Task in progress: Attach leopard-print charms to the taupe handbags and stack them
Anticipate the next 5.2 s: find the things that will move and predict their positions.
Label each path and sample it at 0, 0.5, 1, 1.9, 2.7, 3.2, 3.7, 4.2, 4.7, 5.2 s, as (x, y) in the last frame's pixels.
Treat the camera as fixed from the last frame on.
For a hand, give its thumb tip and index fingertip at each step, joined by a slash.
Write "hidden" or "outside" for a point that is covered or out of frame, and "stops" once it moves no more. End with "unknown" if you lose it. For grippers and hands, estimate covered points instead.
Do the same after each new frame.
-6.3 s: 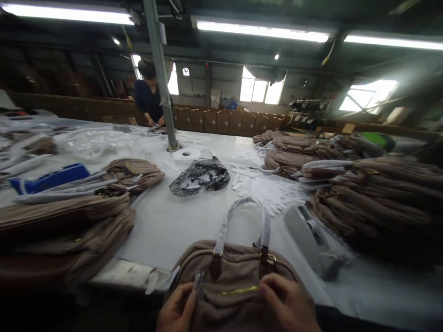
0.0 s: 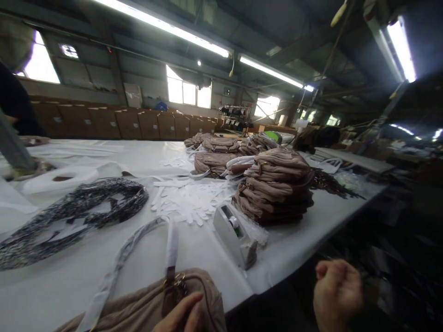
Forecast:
leopard-print charm with gold ring: (182, 295) (182, 295) (182, 295) (182, 295) (185, 305) (166, 330) outside outside stops

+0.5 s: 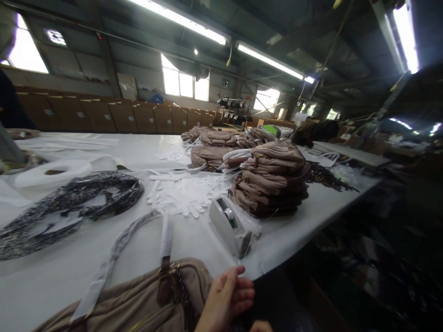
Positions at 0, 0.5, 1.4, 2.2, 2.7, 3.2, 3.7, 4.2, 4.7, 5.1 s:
leopard-print charm with gold ring: (180, 293) (180, 293) (180, 293) (178, 295) (159, 318) (162, 321) (166, 325) stops
left hand: (239, 268)/(243, 270) (233, 259)/(234, 270) unknown

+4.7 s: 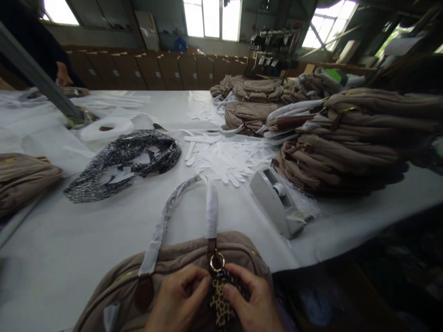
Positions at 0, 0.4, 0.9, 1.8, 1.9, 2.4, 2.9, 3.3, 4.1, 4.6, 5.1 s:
leopard-print charm with gold ring: (221, 298) (221, 298) (220, 299) (218, 302) (215, 302) (219, 298) (220, 304) (222, 306) (212, 311) (215, 287) (214, 284)
left hand: (211, 277)/(209, 290) (203, 279)/(201, 291) (205, 279)/(203, 293) (220, 273)/(223, 283) (218, 271)/(222, 284) (219, 273)/(218, 283) (220, 286)/(226, 286) (220, 290)/(224, 292) (216, 290)/(204, 299) (215, 286)/(217, 274) (218, 275)/(214, 276)
right hand: (225, 285)/(223, 266) (225, 285)/(223, 267) (224, 285)/(223, 267) (228, 275)/(223, 268) (229, 272)/(224, 267) (231, 271)/(225, 266) (231, 271)/(225, 268) (232, 279)/(221, 275) (228, 282)/(214, 277) (229, 274)/(216, 270) (224, 276)/(212, 271)

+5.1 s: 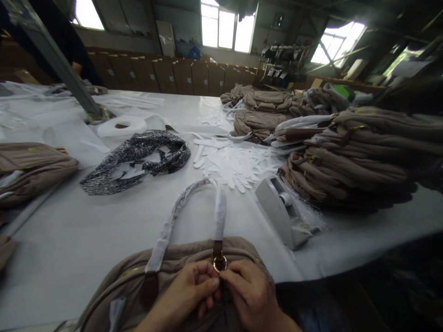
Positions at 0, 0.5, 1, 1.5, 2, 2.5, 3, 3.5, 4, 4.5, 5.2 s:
leopard-print charm with gold ring: (219, 288) (218, 300) (217, 297) (215, 300) (210, 301) (215, 294) (219, 296) (222, 299) (223, 296) (226, 290) (227, 284)
left hand: (224, 279)/(219, 281) (221, 284)/(220, 281) (217, 280)/(214, 280) (214, 284)/(214, 281) (217, 283)/(217, 285) (213, 273)/(216, 256) (218, 272)/(216, 284) (221, 278)/(216, 293) (220, 275)/(217, 292) (223, 274)/(229, 287) (218, 275)/(228, 278)
right hand: (230, 280)/(219, 275) (229, 278)/(220, 269) (231, 282)/(225, 274) (230, 286)/(226, 291) (227, 285)/(214, 277) (229, 275)/(224, 283) (230, 279)/(225, 278) (230, 272)/(222, 270) (230, 273)/(222, 265) (229, 275)/(223, 266) (229, 279)/(222, 272)

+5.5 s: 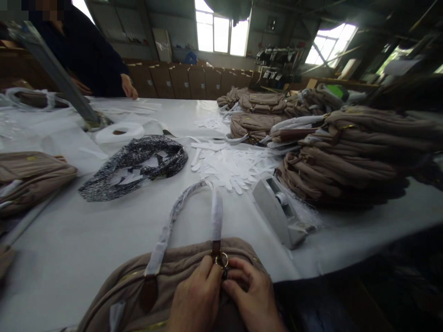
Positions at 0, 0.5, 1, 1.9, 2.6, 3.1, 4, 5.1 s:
leopard-print charm with gold ring: (222, 279) (225, 280) (231, 271) (216, 278) (220, 274) (220, 275) (215, 286) (218, 271)
left hand: (211, 278)/(222, 276) (216, 272)/(223, 272) (221, 271)/(229, 265) (209, 256)/(209, 248) (219, 255)/(216, 250) (213, 255)/(212, 266) (218, 254)/(214, 267) (219, 246)/(217, 258)
right hand: (225, 285)/(224, 265) (225, 263)/(226, 272) (235, 259)/(234, 266) (238, 259)/(234, 254) (237, 255)/(232, 256) (236, 255)/(230, 263) (227, 261)/(219, 264) (225, 251)/(218, 253)

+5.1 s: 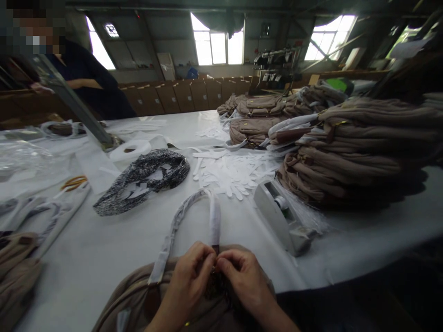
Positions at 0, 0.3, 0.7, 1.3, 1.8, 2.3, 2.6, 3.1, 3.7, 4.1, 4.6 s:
taupe handbag with white-wrapped handles: (183, 302) (183, 302) (183, 302) (183, 302) (183, 302) (183, 302) (183, 302) (178, 295) (172, 287) (170, 300) (169, 290)
leopard-print charm with gold ring: (215, 282) (221, 282) (215, 283) (212, 282) (209, 285) (212, 286) (213, 287) (211, 282) (208, 277) (201, 293) (203, 285)
left hand: (215, 256)/(214, 269) (219, 254)/(216, 255) (214, 251)/(219, 242) (214, 250)/(218, 250) (212, 248)/(216, 252) (214, 249)/(217, 256) (214, 259)/(206, 255) unknown
right hand: (221, 261)/(215, 263) (231, 258)/(225, 262) (234, 255)/(227, 263) (228, 250)/(222, 261) (224, 252)/(221, 264) (223, 255)/(220, 266) (224, 258)/(219, 268) unknown

